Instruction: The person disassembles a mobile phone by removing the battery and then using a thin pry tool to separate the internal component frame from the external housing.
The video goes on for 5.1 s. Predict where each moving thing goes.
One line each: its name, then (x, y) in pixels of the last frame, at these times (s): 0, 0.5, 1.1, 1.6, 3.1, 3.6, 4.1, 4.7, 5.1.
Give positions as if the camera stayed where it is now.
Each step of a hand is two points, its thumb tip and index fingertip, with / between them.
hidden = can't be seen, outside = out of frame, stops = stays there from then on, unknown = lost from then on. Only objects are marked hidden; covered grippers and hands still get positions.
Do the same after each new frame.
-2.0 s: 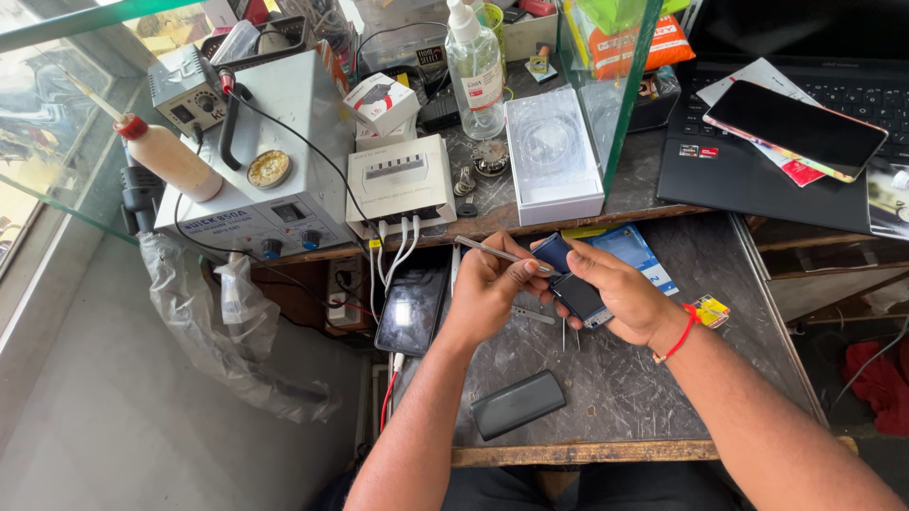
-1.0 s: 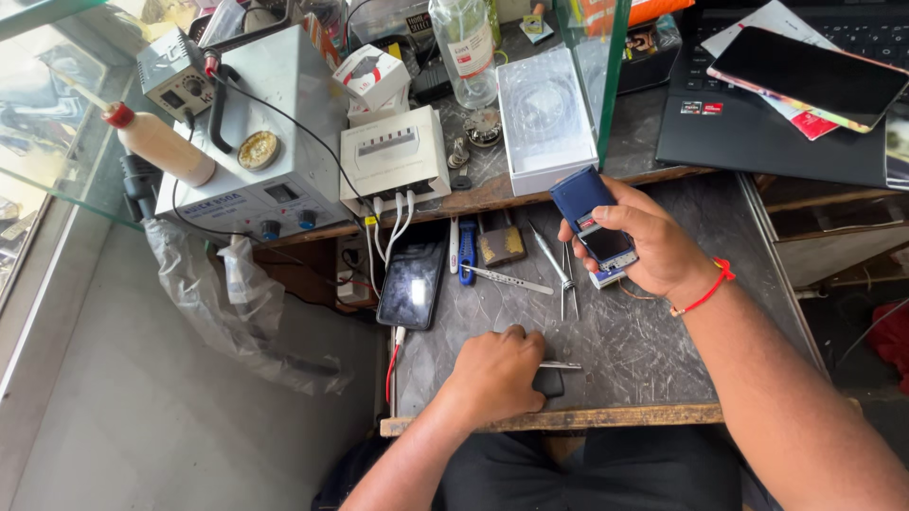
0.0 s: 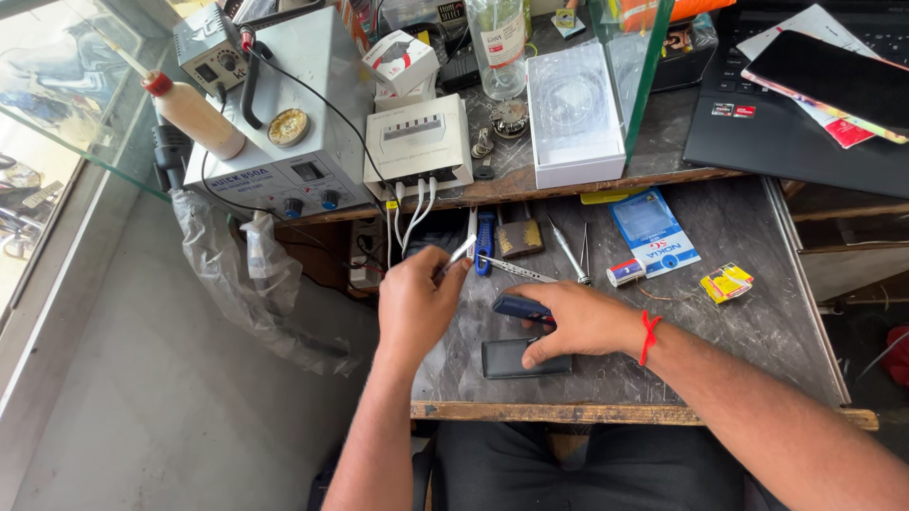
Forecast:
blue mobile phone: (525, 308) (573, 248) (582, 235) (574, 239) (556, 232) (549, 253) (508, 344) (640, 177) (654, 192)
black phone battery: (586, 311) (559, 366) stops
dark phone back cover: (523, 358) (548, 361) (563, 371) stops
flat metal pry tool: (454, 257) (497, 325) (522, 296) (459, 312) stops
red SIM card: (586, 248) (572, 261) (575, 241) hidden hidden (564, 277) (548, 318) (528, 369) (528, 369)
left hand: (466, 259)/(448, 271) (497, 336)/(488, 349) (519, 290)/(500, 283) (546, 216)/(555, 215) (536, 212)/(533, 226) (491, 194)/(499, 194) (448, 191)/(458, 198) (542, 260)/(562, 247) (566, 263)/(580, 255)
right hand: (529, 368)/(505, 299) (596, 218)/(547, 240) (571, 248)/(560, 196) (563, 249)/(553, 206) (555, 254)/(544, 219) (568, 243)/(536, 238) (535, 373)/(489, 336) (661, 179)/(629, 161) (706, 161)/(618, 165)

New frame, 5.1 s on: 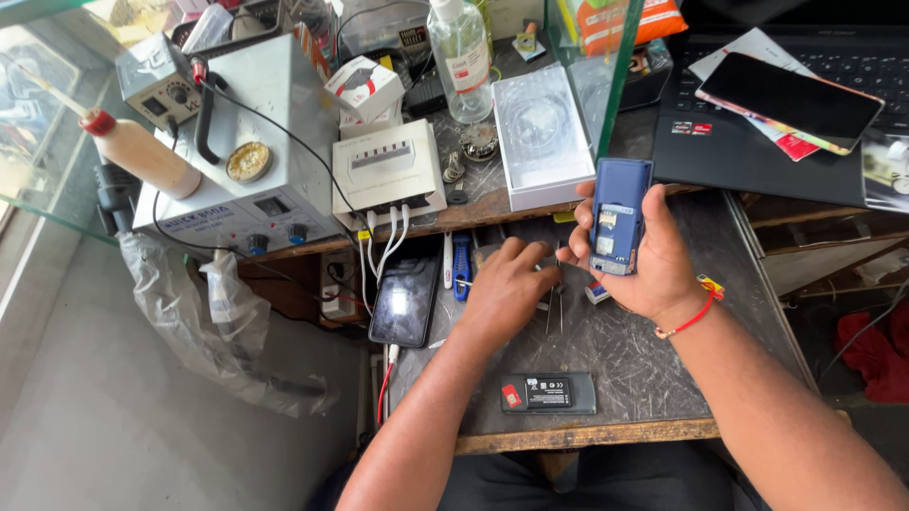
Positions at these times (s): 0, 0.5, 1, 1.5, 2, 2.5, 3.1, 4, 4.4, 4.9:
blue mobile phone: (619, 216) (594, 231) (580, 239) (571, 239) (564, 244) (556, 251) (573, 242) (566, 246) stops
silver precision screwdriver: (554, 264) (506, 256) (513, 265) (519, 252) (517, 257) (510, 260) (517, 259) (517, 262) stops
left hand: (539, 285)/(552, 277) (514, 257)/(489, 233) (517, 262)/(505, 260) (520, 259)/(501, 256) (514, 258)/(500, 264) (515, 254)/(492, 257) (524, 262)/(497, 264) (512, 261)/(508, 255) (514, 266)/(499, 270) (519, 265)/(505, 271)
right hand: (665, 185)/(583, 189) (630, 197)/(563, 217) (612, 206)/(551, 224) (599, 217)/(549, 221) (587, 224)/(540, 228) (578, 232)/(535, 234) (608, 210)/(550, 222) (593, 222)/(542, 227) (597, 220)/(547, 229) (587, 223)/(543, 236)

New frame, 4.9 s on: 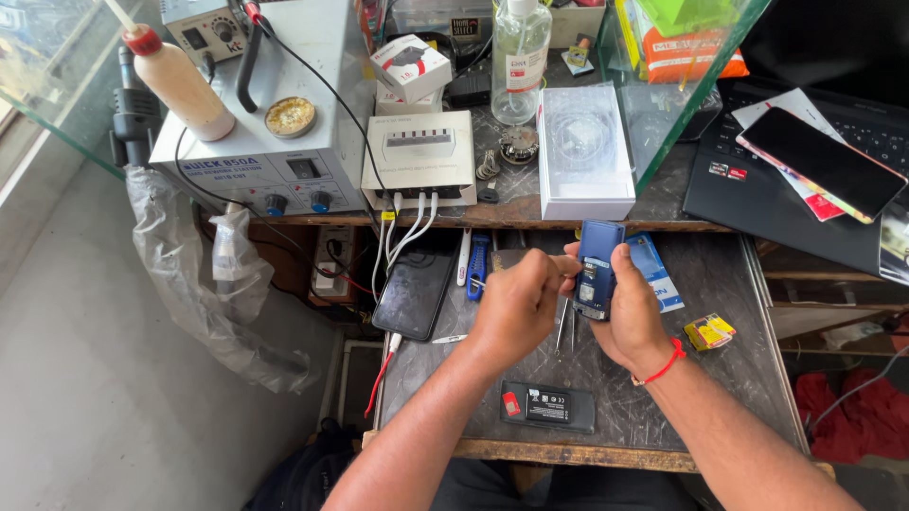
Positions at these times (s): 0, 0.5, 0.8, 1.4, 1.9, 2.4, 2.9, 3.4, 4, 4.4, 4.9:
silver precision screwdriver: (562, 273) (555, 272) (558, 271) (538, 260) (547, 264) (554, 264) (550, 264) (547, 264) stops
left hand: (562, 274)/(548, 278) (554, 269)/(544, 271) (565, 267)/(543, 265) (552, 260)/(527, 254) (557, 261)/(538, 259) (553, 268)/(544, 258) (558, 262)/(534, 255) (554, 262)/(535, 250) (549, 261)/(535, 248) (546, 266)/(540, 246) (550, 267)/(533, 251)
right hand: (627, 245)/(576, 251) (616, 241)/(565, 252) (607, 243)/(568, 247) (613, 235)/(561, 249) (612, 239)/(563, 250) (611, 232)/(570, 242) (610, 233)/(568, 240) (613, 230)/(566, 239) (618, 231)/(571, 242) stops

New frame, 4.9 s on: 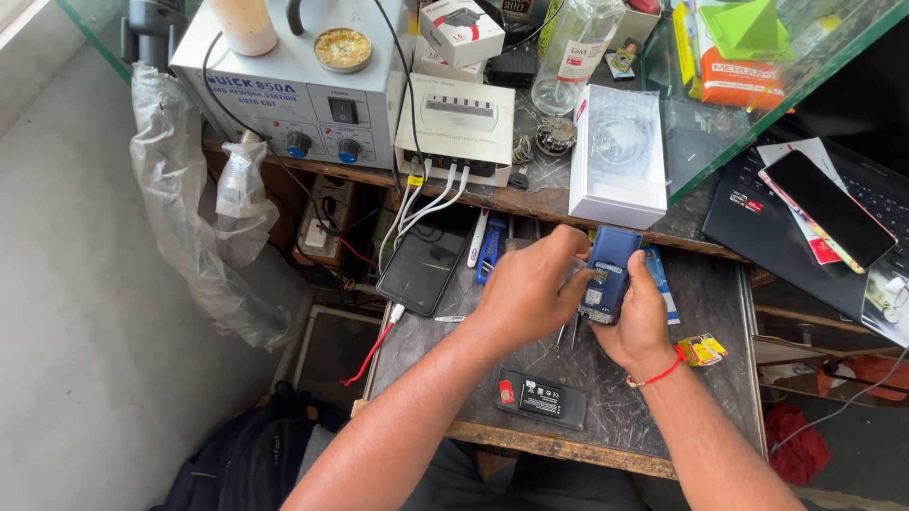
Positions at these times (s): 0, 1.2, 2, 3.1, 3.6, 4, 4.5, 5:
blue mobile phone: (609, 274) (620, 268) (579, 325) (544, 353) (597, 293) (623, 297) stops
silver precision screwdriver: (579, 264) (560, 255) (531, 338) (503, 288) (566, 268) (616, 296) (612, 304) (603, 296)
left hand: (587, 270)/(575, 251) (583, 260)/(568, 234) (535, 349)/(536, 331) (505, 291)/(504, 279) (571, 272)/(568, 257) (611, 300)/(619, 285) (614, 310)/(611, 307) (614, 303)/(594, 288)
right hand: (643, 253)/(595, 250) (656, 243)/(597, 247) (584, 316)/(547, 325) (549, 385)/(514, 356) (630, 257)/(567, 249) (663, 258)/(604, 260) stops

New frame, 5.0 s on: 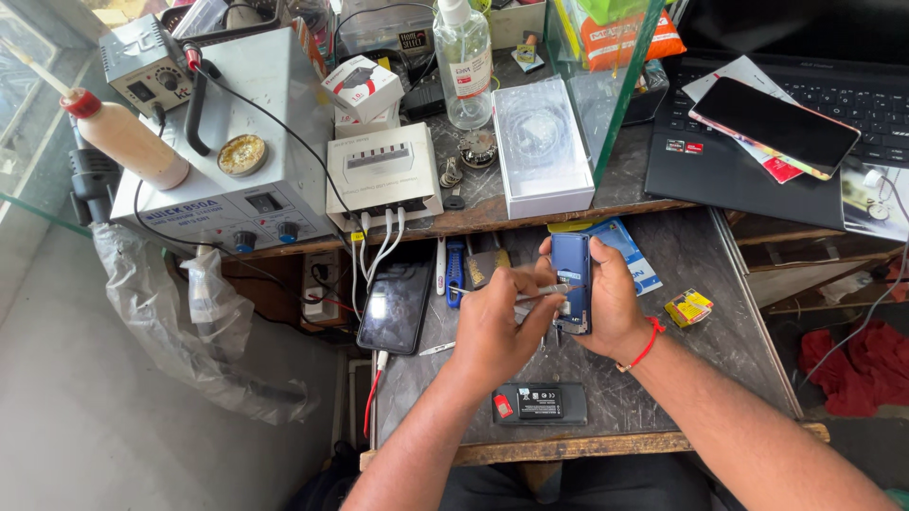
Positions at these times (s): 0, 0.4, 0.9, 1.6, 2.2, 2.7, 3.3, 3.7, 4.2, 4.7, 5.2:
blue mobile phone: (571, 282) (572, 283) (569, 283) (567, 284) (575, 280) (541, 339) (538, 337) (546, 318) stops
silver precision screwdriver: (540, 292) (534, 287) (530, 289) (524, 288) (499, 293) (481, 338) (465, 292) (492, 282) (503, 272) (504, 275) (497, 274)
left hand: (554, 295)/(528, 288) (548, 290)/(525, 278) (546, 291)/(524, 278) (545, 290)/(518, 271) (518, 294)/(494, 272) (484, 347)/(480, 328) (474, 289)/(456, 285) (503, 281)/(497, 274) (512, 273)/(492, 271) (514, 271)/(492, 274) (511, 271)/(479, 273)
right hand: (597, 236)/(548, 249) (598, 235)/(547, 251) (593, 233)/(545, 251) (591, 234)/(543, 250) (589, 230)/(543, 250) (527, 287)/(493, 337) (527, 286)/(482, 315) (550, 265)/(510, 279) (556, 258)/(513, 262) stops

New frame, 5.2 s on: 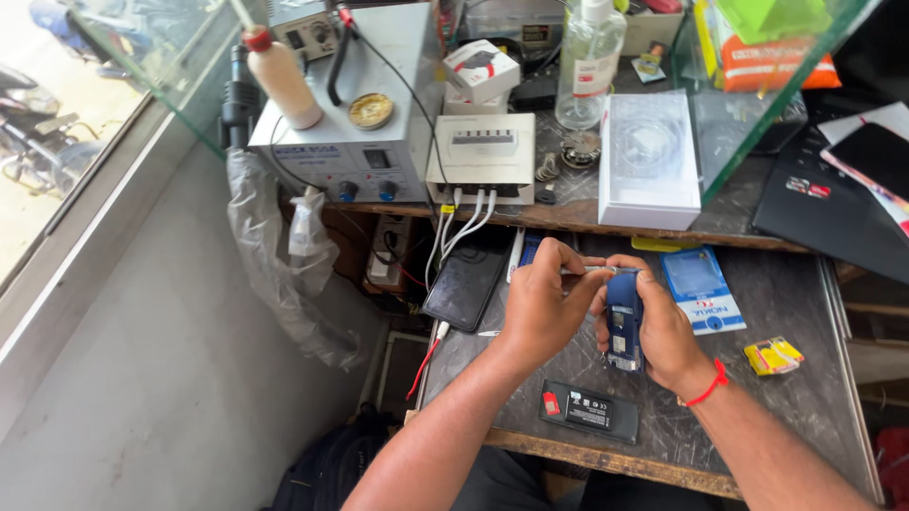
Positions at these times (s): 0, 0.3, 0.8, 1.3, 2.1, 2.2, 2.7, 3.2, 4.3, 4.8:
blue mobile phone: (623, 321) (622, 320) (620, 324) (630, 320) (636, 317) (636, 317) (652, 313) (614, 358) (650, 316) (645, 313)
silver precision screwdriver: (588, 270) (585, 269) (574, 262) (584, 266) (588, 269) (589, 267) (573, 304) (563, 333) (581, 270) (603, 278)
left hand: (603, 270)/(571, 265) (594, 271)/(571, 263) (594, 264)/(566, 253) (597, 270)/(574, 256) (603, 274)/(583, 256) (605, 276)/(584, 253) (573, 306)/(565, 278) (569, 341)/(564, 313) (585, 273)/(571, 260) (604, 285)/(603, 283)
right hand: (643, 269)/(605, 263) (641, 272)/(605, 264) (636, 277)/(600, 269) (647, 273)/(607, 266) (678, 263)/(605, 261) (677, 262)/(605, 259) (693, 252)/(613, 257) (615, 300)/(565, 351) (690, 268)/(630, 277) (691, 262)/(631, 269)

